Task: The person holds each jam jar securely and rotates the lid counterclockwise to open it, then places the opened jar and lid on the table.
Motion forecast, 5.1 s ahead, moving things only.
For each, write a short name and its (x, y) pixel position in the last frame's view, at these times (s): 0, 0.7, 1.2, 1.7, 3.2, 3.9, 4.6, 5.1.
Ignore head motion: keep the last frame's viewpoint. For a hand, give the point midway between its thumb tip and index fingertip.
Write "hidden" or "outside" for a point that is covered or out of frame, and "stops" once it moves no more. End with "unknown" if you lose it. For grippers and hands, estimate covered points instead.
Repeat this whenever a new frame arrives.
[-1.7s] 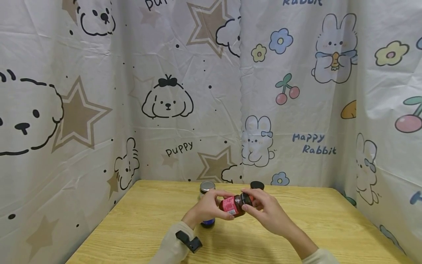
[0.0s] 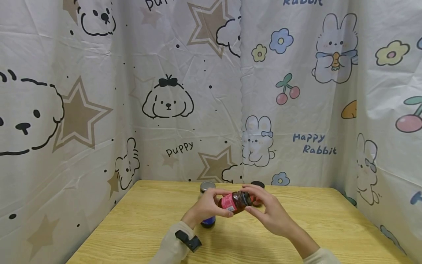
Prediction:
jam jar with pink-red label: (231, 202) (231, 201) (232, 201) (232, 201) (231, 198) (232, 200) (235, 200) (241, 201)
black lid with white inside: (246, 199) (249, 194) (250, 192) (252, 191) (252, 193) (251, 195) (254, 196) (259, 196)
left hand: (234, 202) (233, 201) (233, 200) (233, 201) (232, 196) (234, 197) (237, 198) (243, 200)
right hand: (241, 197) (245, 192) (248, 191) (251, 191) (249, 189) (246, 192) (249, 191) (254, 192)

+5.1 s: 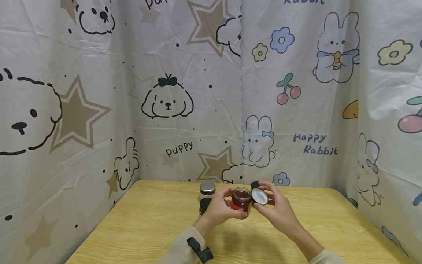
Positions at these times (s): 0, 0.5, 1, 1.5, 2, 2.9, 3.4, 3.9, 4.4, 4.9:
jam jar with pink-red label: (241, 202) (249, 204) (252, 208) (259, 216) (263, 222) stops
black lid with white inside: (260, 197) (267, 197) (279, 204) (286, 214) (288, 223) (287, 228) (288, 230) stops
left hand: (243, 201) (251, 202) (253, 208) (260, 213) (264, 219) stops
right hand: (254, 193) (262, 192) (273, 198) (280, 208) (280, 217) (281, 222) (282, 223) (283, 226) stops

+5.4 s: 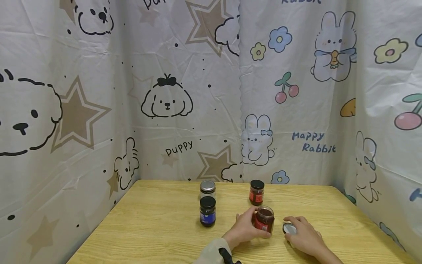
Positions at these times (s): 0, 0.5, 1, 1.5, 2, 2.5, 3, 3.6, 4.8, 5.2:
left hand: (265, 218) (265, 217) (263, 214) (262, 212) (261, 209) (259, 204) (255, 200) (240, 189) (205, 197) (204, 204)
right hand: (282, 224) (282, 221) (282, 218) (282, 218) (282, 216) (281, 209) (280, 203) (274, 195) (249, 183) (240, 185)

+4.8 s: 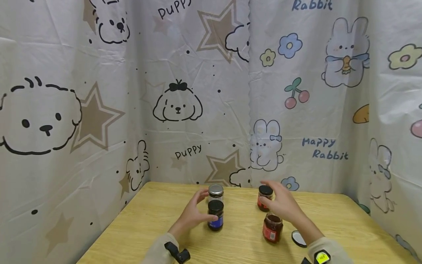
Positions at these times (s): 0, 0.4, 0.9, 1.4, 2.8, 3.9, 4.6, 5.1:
black lid of blue-label jar: (216, 205) (216, 205) (216, 206) (216, 206) (217, 206) (224, 206) (228, 205) (229, 204)
left hand: (213, 200) (212, 207) (217, 212) (218, 213) (217, 212) (221, 212) (224, 212) (224, 208)
right hand: (258, 187) (248, 189) (236, 194) (232, 199) (229, 201) (222, 204) (224, 202) (225, 200)

